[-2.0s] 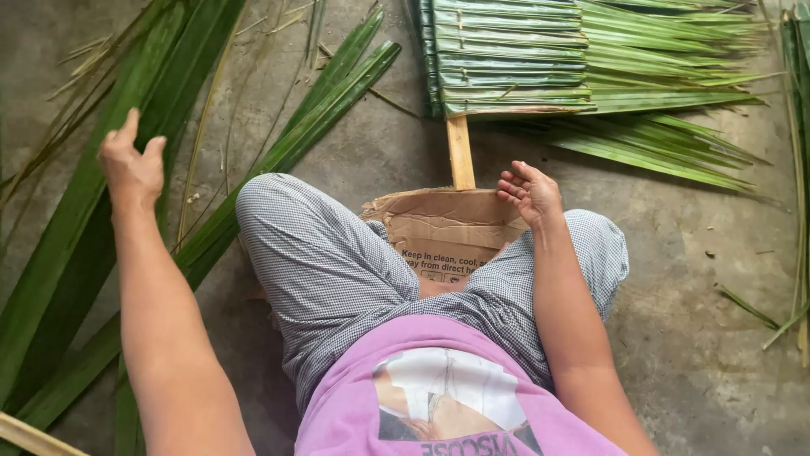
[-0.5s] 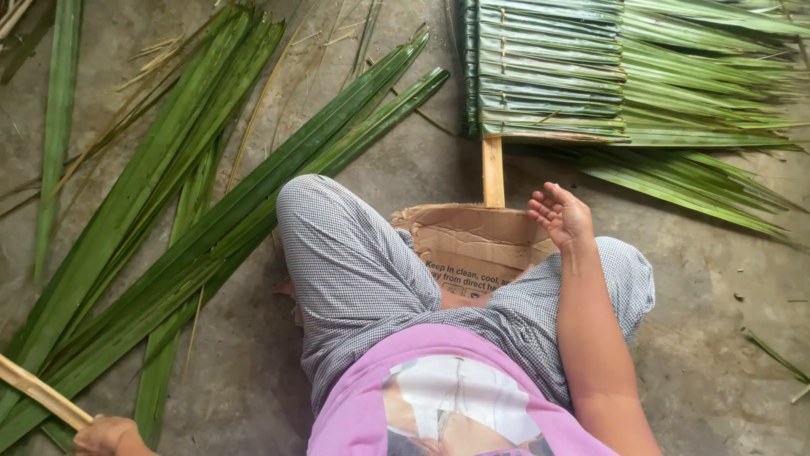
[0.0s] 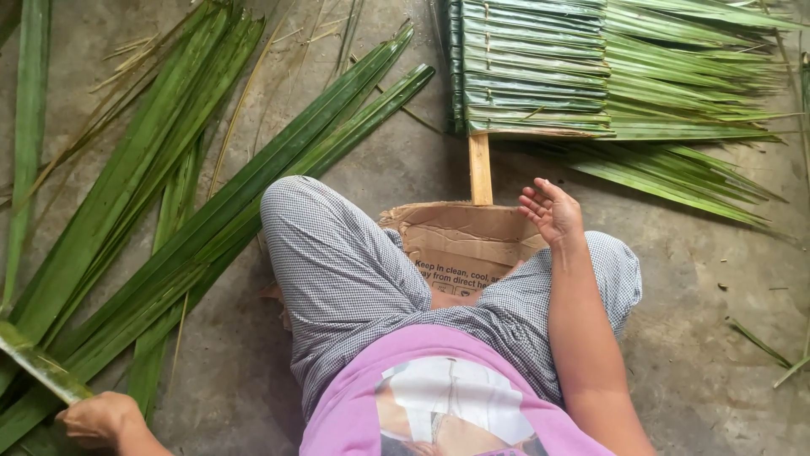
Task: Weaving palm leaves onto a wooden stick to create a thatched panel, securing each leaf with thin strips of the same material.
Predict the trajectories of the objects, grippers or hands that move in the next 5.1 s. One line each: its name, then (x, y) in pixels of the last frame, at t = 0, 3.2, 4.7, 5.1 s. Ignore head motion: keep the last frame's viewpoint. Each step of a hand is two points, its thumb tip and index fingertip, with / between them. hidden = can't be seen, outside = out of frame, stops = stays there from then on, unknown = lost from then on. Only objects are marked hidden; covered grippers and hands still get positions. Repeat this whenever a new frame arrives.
long bamboo slat: (35, 362) outside (699, 232) (671, 262)
left hand: (88, 403)/(79, 406) (519, 67)/(526, 77) (415, 156)/(418, 153) (399, 151)/(401, 146)
right hand: (547, 181)/(537, 181) outside (672, 427)/(691, 442) outside

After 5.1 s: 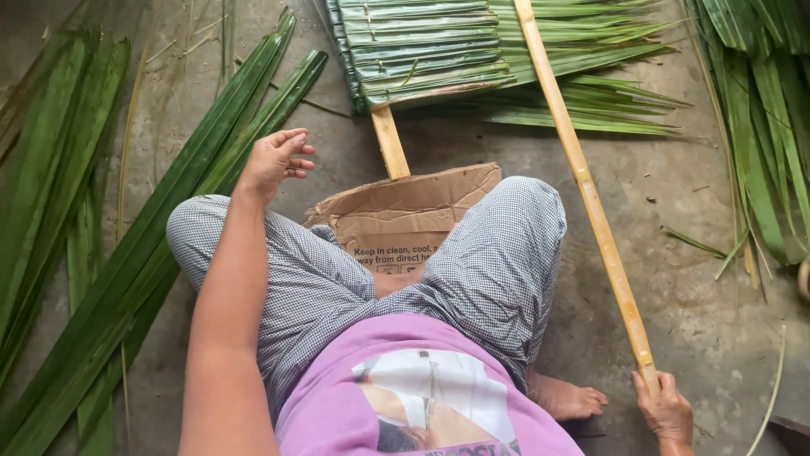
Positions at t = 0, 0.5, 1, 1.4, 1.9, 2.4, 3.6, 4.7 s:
long bamboo slat: (583, 177) (572, 208) stops
long green palm leaf: (152, 222) (152, 222) (132, 237) outside outside (259, 127) (212, 163) (214, 163)
long green palm leaf: (240, 149) (240, 149) (240, 149) (240, 149) (240, 149) (240, 149) (155, 49) (207, 126)
left hand: (302, 139)/(306, 133) (154, 189)/(147, 181) (170, 222)/(142, 217) (66, 207)/(51, 189) (156, 178)/(155, 160) (252, 134)/(245, 126) (155, 63)/(158, 5) (296, 141)/(308, 113)
right hand: (637, 375)/(655, 380) (679, 379)/(684, 379) (598, 210)/(596, 201) (432, 175)/(425, 166) (321, 138)/(304, 111) (388, 150)/(379, 139) (399, 145)/(392, 127) (391, 143)/(390, 145)

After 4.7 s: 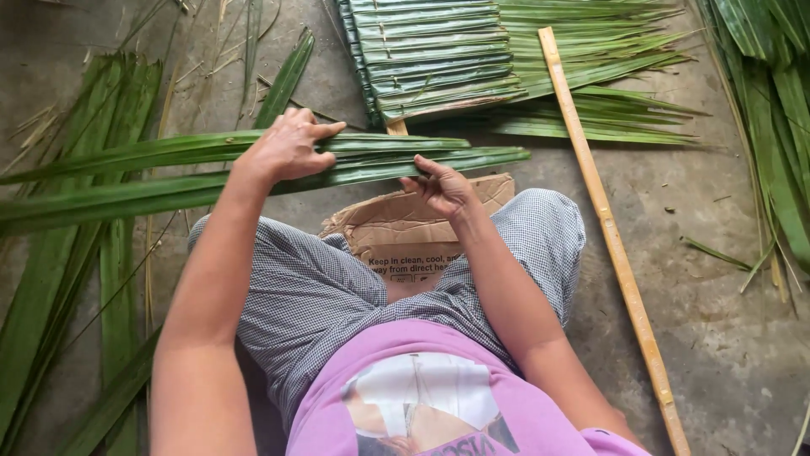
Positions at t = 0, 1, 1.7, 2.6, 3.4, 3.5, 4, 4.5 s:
long green palm leaf: (259, 187) (285, 183) (291, 181) (290, 186) stops
long green palm leaf: (247, 147) (319, 142) (325, 147) (313, 162) (317, 163) (317, 165) (314, 160) (310, 167)
left hand: (330, 159)/(341, 130) (397, 134)/(405, 116) (415, 136)/(423, 122) (399, 165)/(381, 136) (401, 164)/(384, 136) (401, 164)/(383, 137) (361, 144)/(359, 144) (357, 147)/(358, 152)
right hand: (421, 159)/(419, 160) (435, 132)/(436, 142) (437, 133)/(438, 144) (442, 129)/(446, 139) (412, 127)/(418, 143) stops

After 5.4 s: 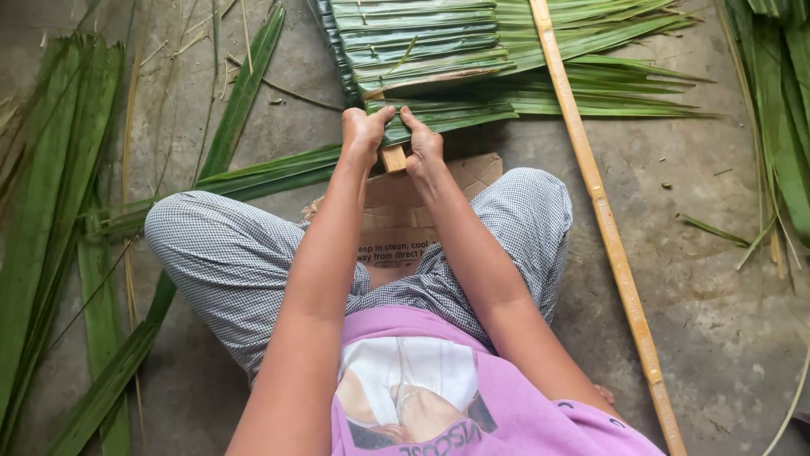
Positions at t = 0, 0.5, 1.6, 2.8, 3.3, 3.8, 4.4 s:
long green palm leaf: (297, 174) (323, 144) (508, 102) (511, 106) (515, 118) (511, 110) (512, 103)
long green palm leaf: (304, 160) (320, 128) (506, 86) (511, 93) (515, 107) (510, 98) (512, 90)
left hand: (391, 108)/(378, 119) (396, 102)/(384, 107) (381, 109)/(376, 111) (377, 102)/(376, 107) (362, 99)/(377, 110) (350, 110)/(369, 113) (361, 125)/(375, 129)
right hand: (402, 106)/(408, 117) (428, 105)/(399, 134) (470, 99)/(481, 105) (462, 92)/(469, 99) (471, 100)/(478, 109) (471, 90)/(475, 110) (468, 85)/(476, 107)

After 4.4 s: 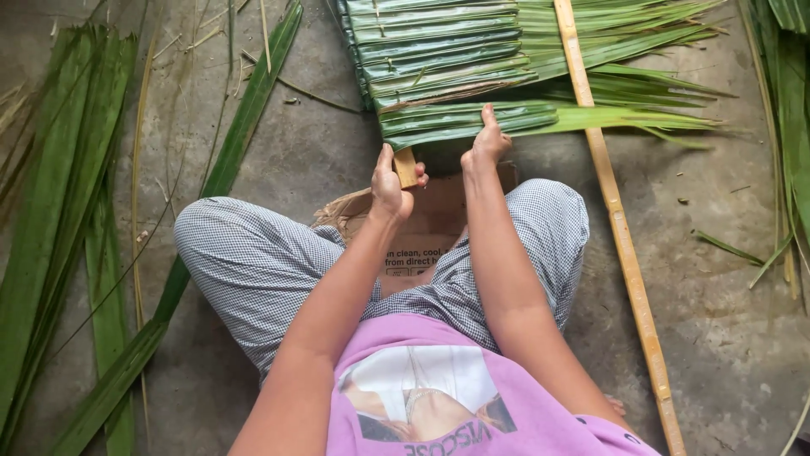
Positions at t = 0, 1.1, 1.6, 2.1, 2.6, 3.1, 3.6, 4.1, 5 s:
long green palm leaf: (534, 124) (536, 127) (535, 124) (535, 123) (533, 126) (536, 113) (544, 106) stops
long green palm leaf: (534, 111) (536, 113) (535, 110) (535, 108) (533, 112) (536, 100) stops
thatched palm panel on a stick: (491, 44) (493, 46) (494, 43) (492, 44) (495, 46) (498, 55) (503, 58) (502, 59) (499, 65)
left hand: (384, 140)/(397, 144) (381, 122)/(398, 134) (384, 116)/(402, 134) (383, 115)/(396, 134) (384, 113)/(398, 134) (372, 106)/(391, 119) (393, 97)/(396, 108) (399, 94)/(394, 103) (397, 33)/outside
right hand: (489, 103)/(494, 124) (489, 107)/(490, 114) (490, 105)/(493, 113) (488, 106)/(491, 111) (487, 105)/(490, 110) (488, 96)/(493, 101) (496, 91)/(499, 99) (436, 98)/(437, 118) (432, 103)/(428, 108)

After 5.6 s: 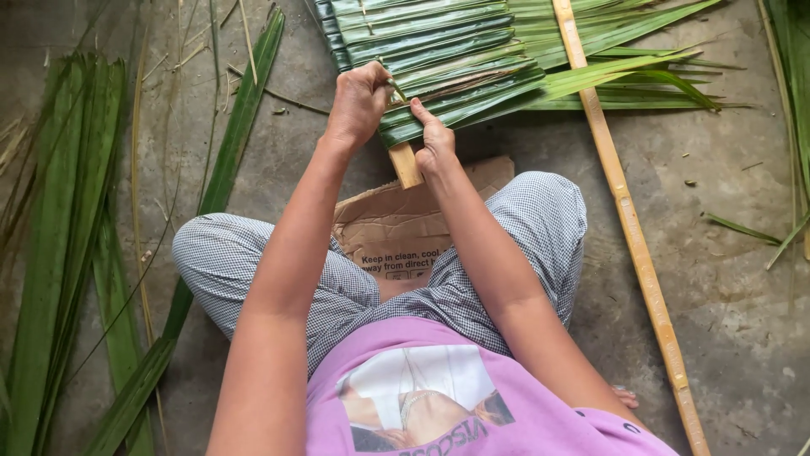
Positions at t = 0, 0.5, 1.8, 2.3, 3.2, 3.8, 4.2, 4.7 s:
thin palm stitching strip: (394, 85) (392, 90) (399, 103) (392, 91) hidden hidden hidden hidden
left hand: (386, 90)/(389, 88) (384, 93)/(391, 85) (396, 106)/(394, 97) (395, 119)/(396, 121) (397, 129)/(398, 130) (407, 132)/(405, 135) (412, 136)/(408, 135) (403, 131)/(406, 138)
right hand: (415, 102)/(414, 106) (413, 103)/(412, 106) (416, 105)/(412, 102) (417, 86)/(420, 97) (429, 77)/(433, 95) (423, 89)/(432, 101) (417, 93)/(428, 105) (415, 98)/(428, 109)

